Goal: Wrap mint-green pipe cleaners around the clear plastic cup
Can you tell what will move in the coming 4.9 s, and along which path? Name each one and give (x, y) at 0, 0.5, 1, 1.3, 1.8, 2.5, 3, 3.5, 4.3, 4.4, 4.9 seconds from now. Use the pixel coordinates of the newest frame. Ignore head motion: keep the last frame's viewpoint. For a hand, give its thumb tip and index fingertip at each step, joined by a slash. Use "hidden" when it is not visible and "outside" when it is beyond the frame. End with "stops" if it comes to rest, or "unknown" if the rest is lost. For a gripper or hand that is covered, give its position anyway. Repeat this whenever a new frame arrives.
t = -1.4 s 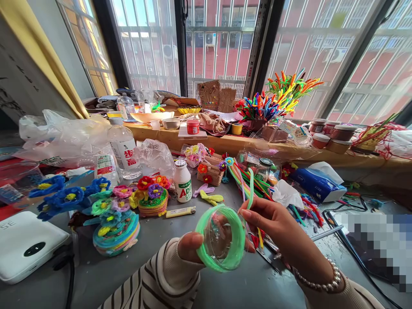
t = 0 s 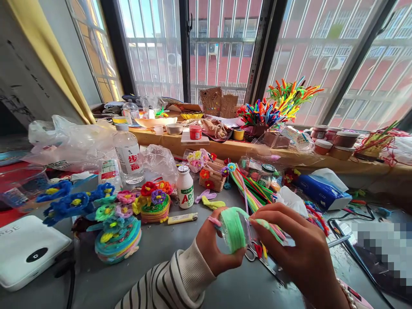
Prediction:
clear plastic cup wrapped in green: (234, 230) (228, 224) (226, 223) (224, 223) (222, 220) (224, 223) (224, 223) (222, 226) (204, 205) (204, 205) (213, 202)
mint-green pipe cleaner: (241, 227) (238, 230) (234, 228) (233, 227) (231, 230) (233, 232) (234, 233) (248, 256) (240, 216) (226, 222) (236, 219)
left hand: (241, 249)/(234, 216) (236, 241)/(230, 211) (236, 240)/(226, 208) (234, 240)/(223, 206) (233, 236)/(217, 204) (236, 238)/(228, 211) (237, 239)/(230, 214) (232, 243)/(234, 218) (199, 200)/(210, 198) (200, 199)/(210, 199) (208, 201)/(216, 196)
right hand: (258, 227)/(254, 228) (251, 241)/(243, 238) (246, 238)/(243, 245) (246, 240)/(242, 245) (248, 249)/(243, 250) (245, 247)/(236, 246) (246, 248)/(241, 248) (271, 212)/(264, 211) (294, 193)/(287, 191) (291, 195)/(287, 194) (243, 225)/(245, 198)

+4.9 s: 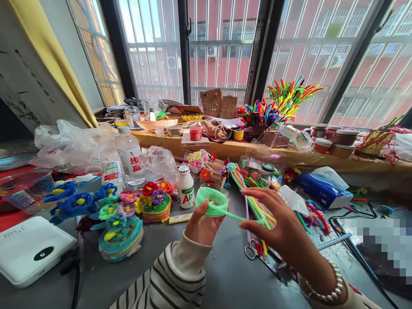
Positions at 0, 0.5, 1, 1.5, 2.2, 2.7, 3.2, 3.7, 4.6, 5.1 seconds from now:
clear plastic cup wrapped in green: (212, 201) (224, 205) (227, 210) (225, 208) (219, 203) (208, 193) (210, 194) (209, 197) (223, 207) (225, 209)
mint-green pipe cleaner: (235, 216) (235, 217) (238, 218) (241, 215) (240, 212) (226, 187) (227, 186) (225, 187) (234, 194) (235, 195)
pink hot glue gun: (355, 290) (355, 290) (355, 290) (355, 290) (355, 290) (355, 290) (317, 263) (315, 219) (262, 203) (256, 205)
left hand: (207, 200)/(215, 194) (221, 206)/(228, 198) (219, 206)/(229, 203) (217, 203)/(228, 201) (207, 196)/(223, 197) (198, 191)/(212, 191) (202, 192)/(212, 192) (201, 194)/(211, 195) (214, 200)/(225, 204) (217, 203)/(225, 204)
right hand: (241, 222)/(243, 196) (233, 222)/(232, 205) (235, 221)/(232, 210) (239, 220)/(237, 200) (260, 224)/(263, 226) (321, 235)/(320, 232) (316, 273)/(320, 272) (307, 227)/(321, 222) (262, 211)/(280, 205) (260, 213)/(278, 204)

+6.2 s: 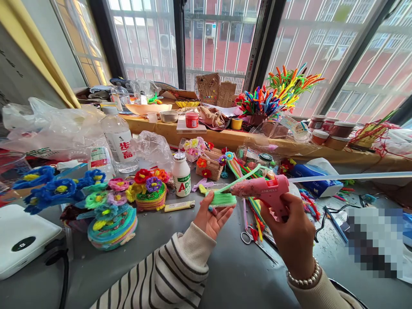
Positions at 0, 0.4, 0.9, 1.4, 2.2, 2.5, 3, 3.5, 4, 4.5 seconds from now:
mint-green pipe cleaner: (234, 183) (234, 183) (235, 184) (235, 184) (236, 185) (237, 186) (240, 187) (241, 187) (241, 188) (244, 189)
pink hot glue gun: (270, 191) (271, 190) (274, 190) (280, 190) (288, 190) (292, 191) (291, 191) (293, 191) (294, 192) (297, 191)
right hand: (265, 202)/(277, 197) (267, 202)/(279, 198) (268, 203)/(280, 199) (271, 204)/(284, 200) (276, 205)/(291, 203) (277, 206)/(292, 204) (280, 207)/(298, 206) (283, 208)/(300, 206) (283, 209)/(302, 207) (277, 207)/(303, 203)

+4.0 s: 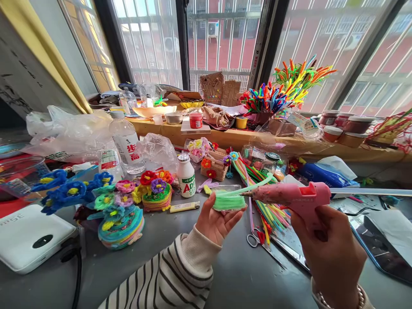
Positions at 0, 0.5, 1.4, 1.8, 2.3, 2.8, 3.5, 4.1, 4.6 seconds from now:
clear plastic cup wrapped in green: (229, 199) (230, 200) (228, 200) (228, 200) (229, 200) (229, 200) (228, 200) (214, 187) (206, 184)
mint-green pipe cleaner: (247, 189) (249, 191) (249, 190) (249, 190) (250, 190) (250, 191) (249, 191) (240, 185) (230, 181)
pink hot glue gun: (301, 197) (304, 197) (302, 197) (302, 197) (303, 198) (302, 197) (301, 197) (312, 195) (263, 216)
left hand: (217, 191)/(234, 195) (217, 192)/(234, 195) (217, 191)/(233, 195) (216, 191)/(233, 196) (217, 191)/(234, 196) (217, 191)/(234, 195) (216, 192)/(230, 191) (202, 183)/(218, 181) (195, 182)/(208, 176)
right hand: (292, 212)/(313, 210) (285, 210)/(313, 206) (290, 212)/(311, 208) (292, 212)/(312, 208) (293, 213)/(313, 209) (292, 213)/(311, 209) (294, 212)/(311, 207) (295, 205)/(319, 202) (262, 224)/(268, 214)

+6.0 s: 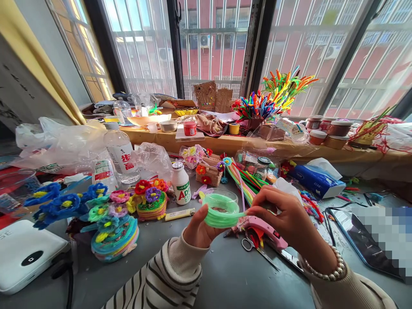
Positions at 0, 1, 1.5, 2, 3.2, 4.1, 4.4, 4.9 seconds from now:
clear plastic cup wrapped in green: (221, 209) (225, 219) (224, 220) (224, 214) stops
mint-green pipe cleaner: (236, 217) (233, 229) (233, 230) (231, 223) (232, 215) (232, 217) stops
left hand: (208, 204)/(224, 200) (208, 208)/(229, 207) (207, 209)/(231, 208) (208, 202)/(232, 204) (221, 215)/(232, 205) (218, 212)/(230, 206) stops
right hand: (247, 208)/(254, 215) (243, 219)/(239, 206) (242, 219)/(239, 211) (241, 215)/(238, 206) (239, 211)/(237, 204) (239, 212)/(237, 206) stops

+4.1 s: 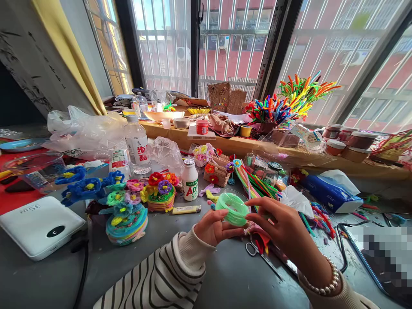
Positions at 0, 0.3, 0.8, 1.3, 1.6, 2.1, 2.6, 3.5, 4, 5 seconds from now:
mint-green pipe cleaner: (239, 218) (239, 219) (239, 219) (239, 219) (239, 220) (240, 219) (239, 220) (239, 219) (239, 220) (241, 229)
right hand: (248, 214)/(245, 208) (247, 216)/(245, 209) (247, 217)/(245, 210) (247, 217)/(246, 212) (246, 216)/(246, 213) (250, 217)/(250, 212) (250, 218)/(249, 212) (249, 219)/(248, 213) (249, 220)/(248, 213) (248, 225)/(251, 225)

